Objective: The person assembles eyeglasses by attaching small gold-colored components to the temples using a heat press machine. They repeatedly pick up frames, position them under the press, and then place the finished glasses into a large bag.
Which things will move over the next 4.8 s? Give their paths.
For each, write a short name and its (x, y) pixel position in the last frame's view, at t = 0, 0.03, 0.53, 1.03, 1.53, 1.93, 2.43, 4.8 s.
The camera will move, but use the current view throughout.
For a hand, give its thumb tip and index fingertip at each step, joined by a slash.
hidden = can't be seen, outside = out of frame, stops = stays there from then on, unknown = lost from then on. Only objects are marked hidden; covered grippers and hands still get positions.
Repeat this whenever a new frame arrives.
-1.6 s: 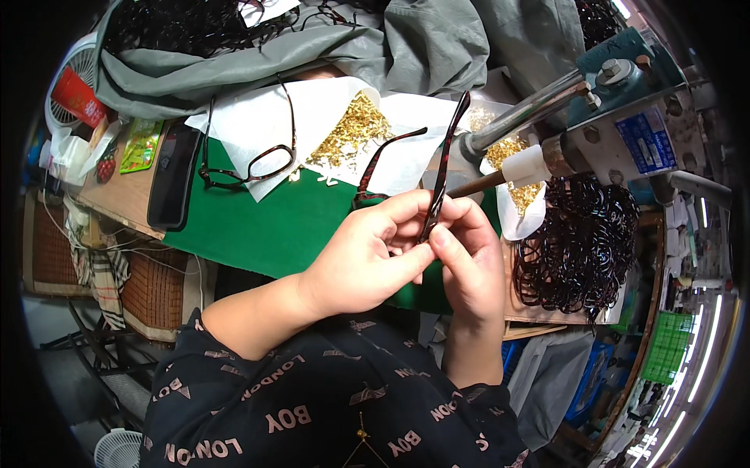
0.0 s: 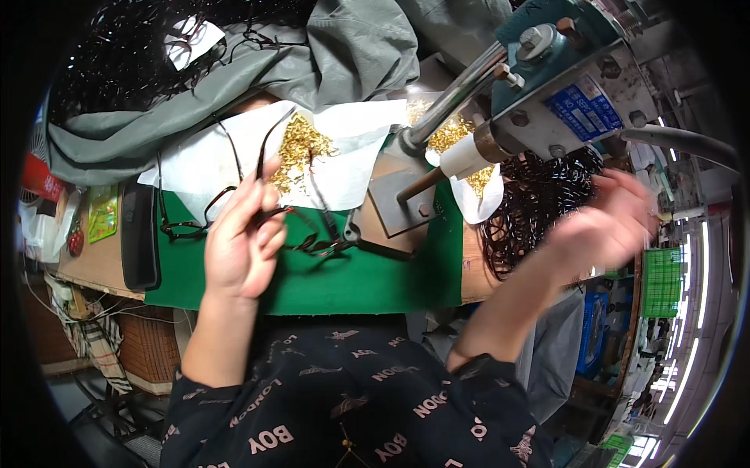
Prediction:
tortoiseshell eyeglass frame: (293, 227) (295, 222) (282, 225) (310, 237) (375, 249) (363, 245) (379, 235) (427, 173)
metal press lever: (691, 145) (691, 145) (691, 145) (691, 145) (691, 145) (691, 145) (691, 145) (655, 179)
left hand: (263, 184)/(283, 162) (252, 190)/(273, 171) (346, 262)/(326, 243) (363, 295)/(359, 237) (412, 288)/(415, 200) (411, 279)/(415, 191) (412, 285)/(426, 192) (500, 195)/(487, 142)
right hand: (627, 188)/(619, 178) (588, 172)/(582, 169) (446, 153)/(455, 145) (478, 162)/(480, 162) (458, 245)/(449, 235) (419, 253)/(428, 244) (415, 269)/(438, 260) (704, 374)/(684, 337)

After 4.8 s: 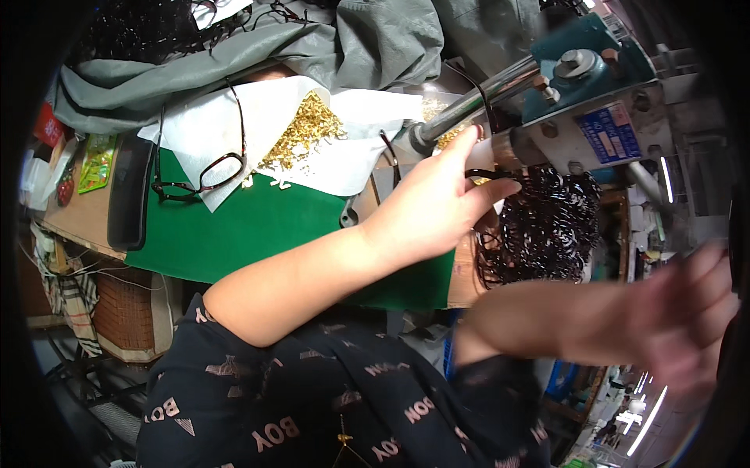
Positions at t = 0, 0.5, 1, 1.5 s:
tortoiseshell eyeglass frame: (434, 164) (230, 283) (202, 194) (202, 194)
tortoiseshell eyeglass frame: hidden hidden (200, 6) (218, 206)
metal press lever: (656, 201) (685, 172) stops
left hand: (503, 196)/(495, 143) (313, 290)/(280, 223) (214, 59)/(216, 39) (211, 81)/(238, 61)
right hand: (692, 391)/(674, 354) (663, 293)/(695, 262) (520, 251)/(533, 230) (317, 243)/(331, 179)

